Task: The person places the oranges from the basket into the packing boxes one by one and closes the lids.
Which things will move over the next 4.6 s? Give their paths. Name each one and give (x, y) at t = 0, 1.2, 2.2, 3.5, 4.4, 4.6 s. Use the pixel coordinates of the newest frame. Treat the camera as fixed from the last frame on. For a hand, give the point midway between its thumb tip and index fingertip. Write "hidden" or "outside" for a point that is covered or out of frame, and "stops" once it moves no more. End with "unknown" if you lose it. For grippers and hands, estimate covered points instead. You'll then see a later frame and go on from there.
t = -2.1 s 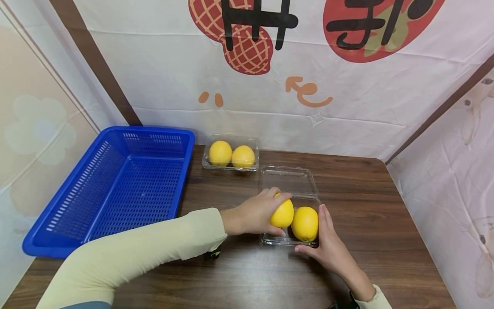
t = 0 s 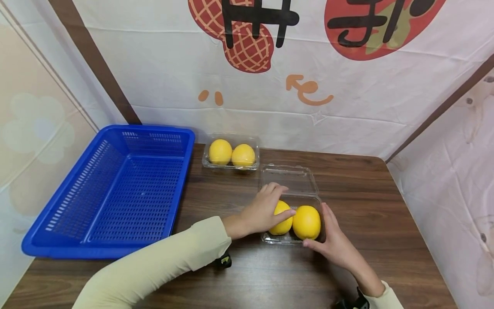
clear plastic clamshell box: (291, 209) (293, 208) (293, 204) (294, 215) stops
left hand: (281, 200) (252, 181) (252, 176) (260, 187) (254, 220) (255, 227)
right hand: (303, 220) (308, 186) (309, 180) (328, 189) (318, 225) (318, 229)

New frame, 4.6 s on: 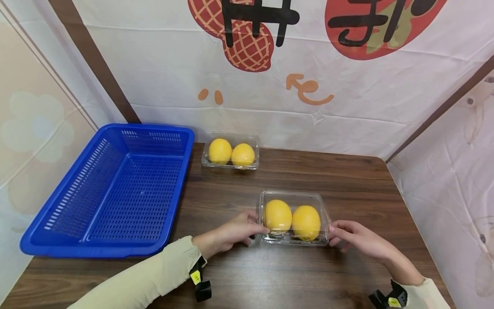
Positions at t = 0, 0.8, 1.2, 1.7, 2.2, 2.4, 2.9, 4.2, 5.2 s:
orange: (278, 216) (278, 216) (278, 216) (278, 216) (278, 216) (278, 213) (280, 202) (279, 162) (278, 156)
clear plastic clamshell box: (293, 218) (293, 218) (293, 218) (293, 218) (293, 218) (292, 214) (294, 204) (291, 162) (289, 156)
left hand: (254, 227) (254, 241) (254, 240) (254, 240) (254, 241) (255, 238) (258, 223) (261, 175) (266, 180)
right hand: (317, 229) (314, 238) (314, 241) (313, 242) (313, 241) (313, 237) (312, 225) (306, 176) (304, 172)

